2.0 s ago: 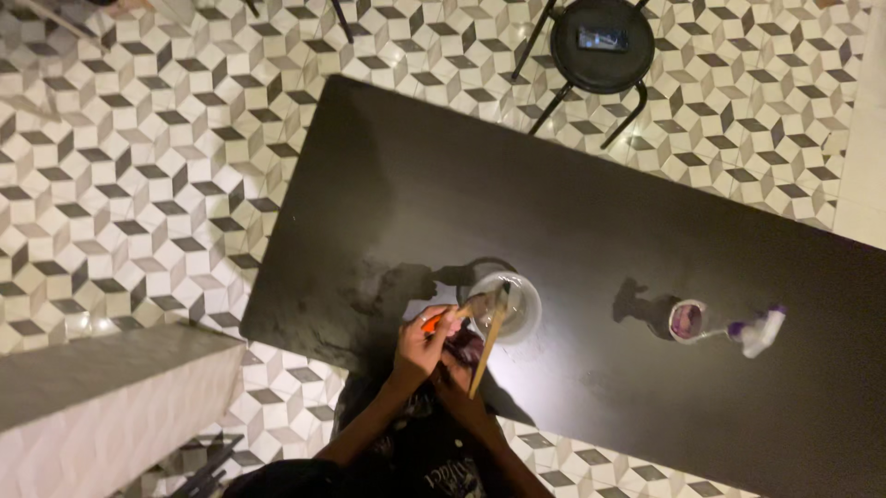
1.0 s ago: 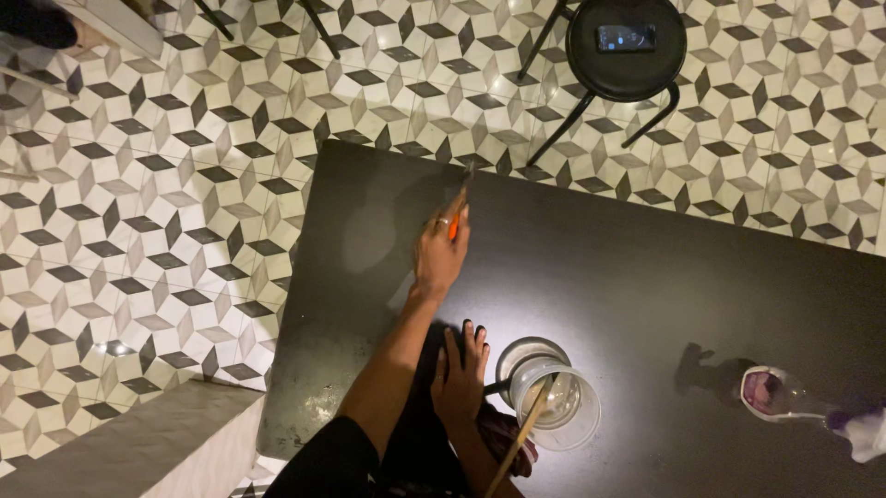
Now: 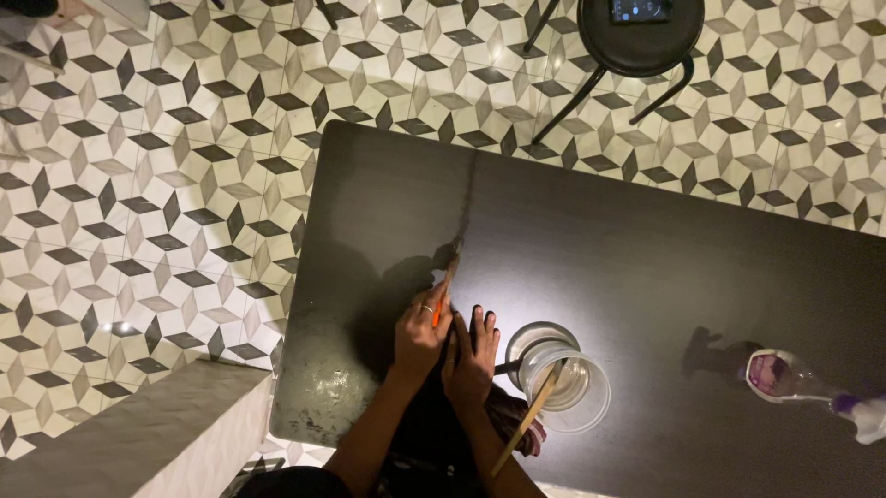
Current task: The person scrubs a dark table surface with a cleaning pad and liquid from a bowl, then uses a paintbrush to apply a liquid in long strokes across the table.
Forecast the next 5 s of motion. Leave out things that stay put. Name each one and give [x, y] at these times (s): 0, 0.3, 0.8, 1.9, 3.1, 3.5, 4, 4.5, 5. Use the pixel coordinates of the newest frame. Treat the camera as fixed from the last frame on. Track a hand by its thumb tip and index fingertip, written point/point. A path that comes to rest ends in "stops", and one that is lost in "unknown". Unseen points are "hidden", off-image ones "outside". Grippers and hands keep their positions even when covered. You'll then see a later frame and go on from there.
orange-handled paintbrush: [447, 284] [443, 291] [424, 285] [408, 297] [437, 301] [427, 336] [389, 326] [280, 321] [346, 356]
left hand: [446, 309]/[447, 295] [444, 315]/[438, 293] [421, 305]/[418, 288] [406, 319]/[403, 293] [439, 323]/[436, 298] [429, 357]/[425, 334] [387, 346]/[385, 330] [281, 331]/[278, 317] [346, 377]/[346, 356]

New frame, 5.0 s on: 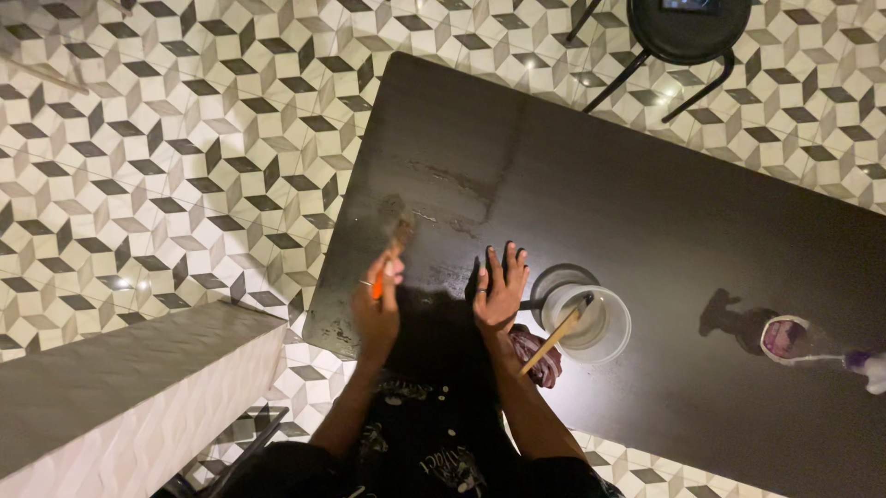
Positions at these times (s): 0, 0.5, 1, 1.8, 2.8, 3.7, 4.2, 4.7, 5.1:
orange-handled paintbrush: [390, 255] [420, 280] [438, 269] [437, 194] [293, 153] [302, 164] [415, 158] [446, 158] [380, 140]
left hand: [389, 272]/[390, 256] [416, 293]/[417, 277] [434, 275]/[434, 263] [433, 186]/[432, 193] [284, 145]/[294, 152] [284, 155]/[297, 162] [401, 149]/[411, 159] [437, 148]/[441, 157] [368, 129]/[374, 138]
right hand: [483, 270]/[490, 249] [476, 275]/[492, 250] [450, 270]/[494, 247] [422, 254]/[500, 244] [423, 253]/[499, 243] [438, 228]/[493, 233] stops

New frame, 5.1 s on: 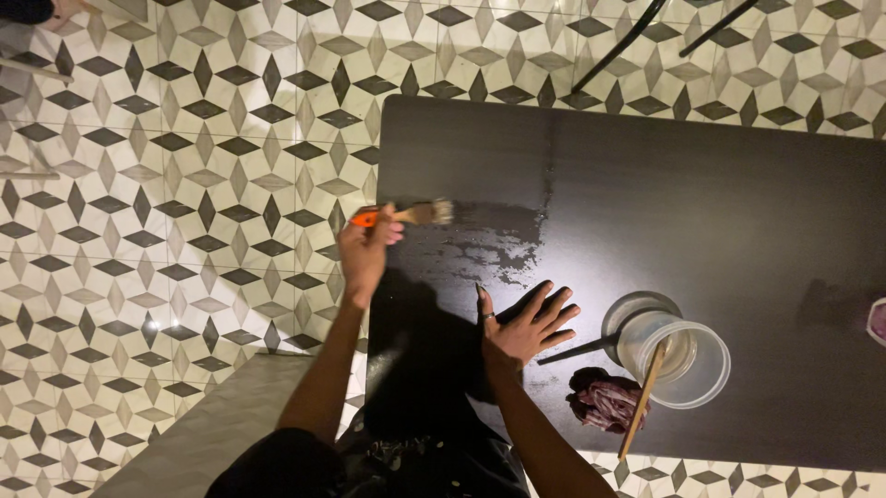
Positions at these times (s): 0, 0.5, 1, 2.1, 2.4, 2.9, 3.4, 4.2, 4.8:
orange-handled paintbrush: [403, 216] [357, 213] [498, 200] [324, 202] [411, 188] [499, 185] [417, 183] [335, 194] [382, 200]
left hand: [387, 210]/[394, 213] [344, 206]/[353, 207] [488, 195]/[495, 196] [308, 194]/[318, 198] [393, 183]/[402, 185] [489, 178]/[493, 181] [403, 177]/[409, 185] [329, 206]/[326, 193] [382, 228]/[382, 199]

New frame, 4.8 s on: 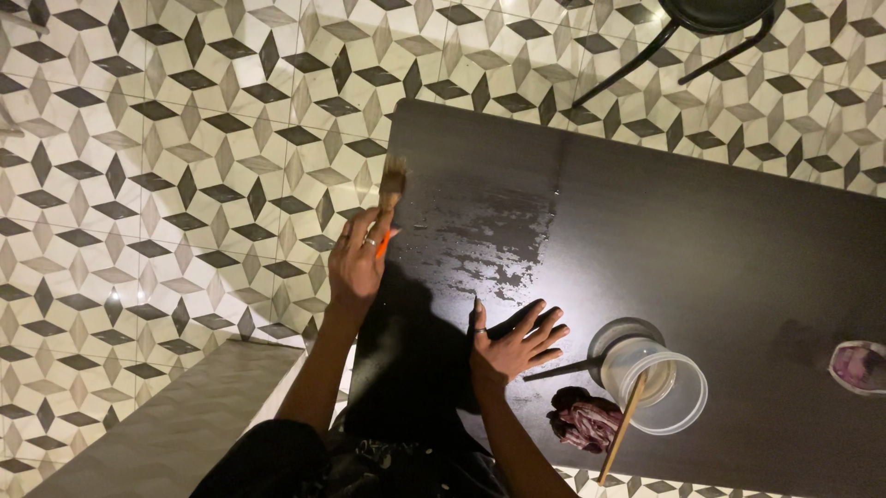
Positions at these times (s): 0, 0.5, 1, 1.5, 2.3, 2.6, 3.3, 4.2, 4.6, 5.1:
orange-handled paintbrush: [388, 209] [397, 139] [387, 218] [401, 193] [410, 198] [415, 218] [431, 164] [455, 174] [461, 154] [457, 225]
left hand: [385, 236]/[388, 208] [399, 170]/[398, 136] [391, 245]/[388, 219] [401, 223]/[404, 195] [410, 229]/[410, 197] [415, 245]/[417, 216] [427, 194]/[430, 162] [454, 201]/[457, 170] [455, 182]/[464, 148] [458, 248]/[460, 222]
right hand: [481, 308]/[547, 304] [480, 308]/[547, 302] [480, 309]/[547, 304] [480, 308]/[545, 304] [482, 309]/[546, 305] [482, 309]/[546, 305] [484, 308]/[548, 306] [484, 307]/[547, 304] [494, 312]/[547, 307] [577, 287]/[592, 269]

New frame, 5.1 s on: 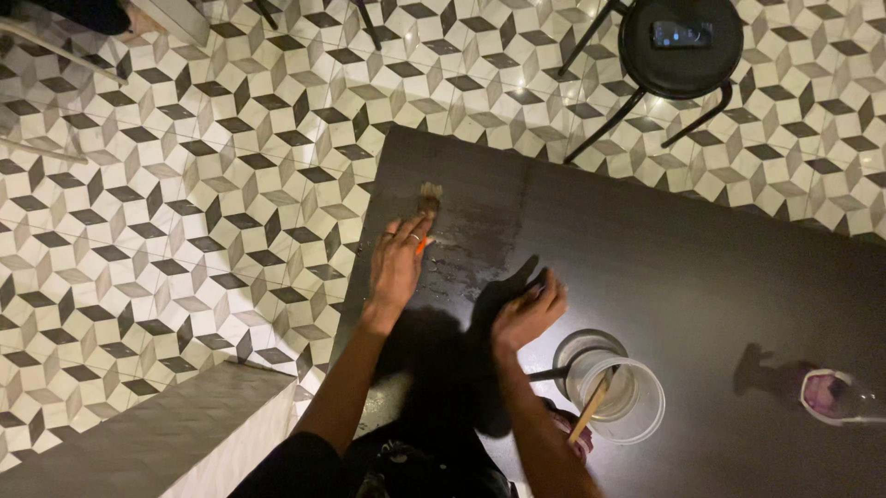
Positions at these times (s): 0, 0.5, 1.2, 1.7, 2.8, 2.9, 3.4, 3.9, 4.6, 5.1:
orange-handled paintbrush: [425, 219] [438, 190] [439, 202] [451, 187] [461, 203] [464, 197] [476, 172] [513, 176] [507, 217] [486, 208]
left hand: [425, 238]/[428, 216] [440, 212]/[441, 192] [432, 226]/[439, 204] [450, 210]/[453, 191] [454, 230]/[464, 202] [457, 222]/[467, 195] [472, 189]/[478, 169] [501, 197]/[516, 174] [486, 241]/[504, 221] [471, 231]/[483, 209]
right hand: [534, 285]/[548, 270] [536, 281]/[549, 254] stops

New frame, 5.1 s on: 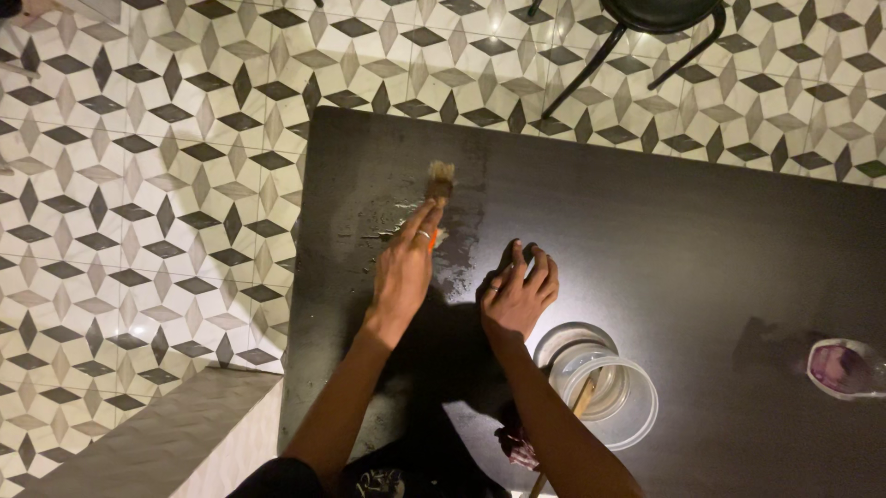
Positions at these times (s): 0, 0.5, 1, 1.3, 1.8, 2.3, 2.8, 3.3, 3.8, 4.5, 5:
orange-handled paintbrush: [436, 203] [457, 192] [452, 279] [451, 328] [470, 262] [478, 230] [464, 320] [405, 333] [277, 325] [411, 316] [380, 302]
left hand: [421, 233]/[433, 205] [440, 222]/[456, 193] [444, 307]/[452, 285] [454, 364]/[454, 339] [462, 299]/[471, 267] [468, 260]/[477, 232] [461, 353]/[468, 327] [395, 344]/[400, 329] [271, 332]/[272, 321] [426, 331]/[419, 320] [367, 302]/[377, 294]

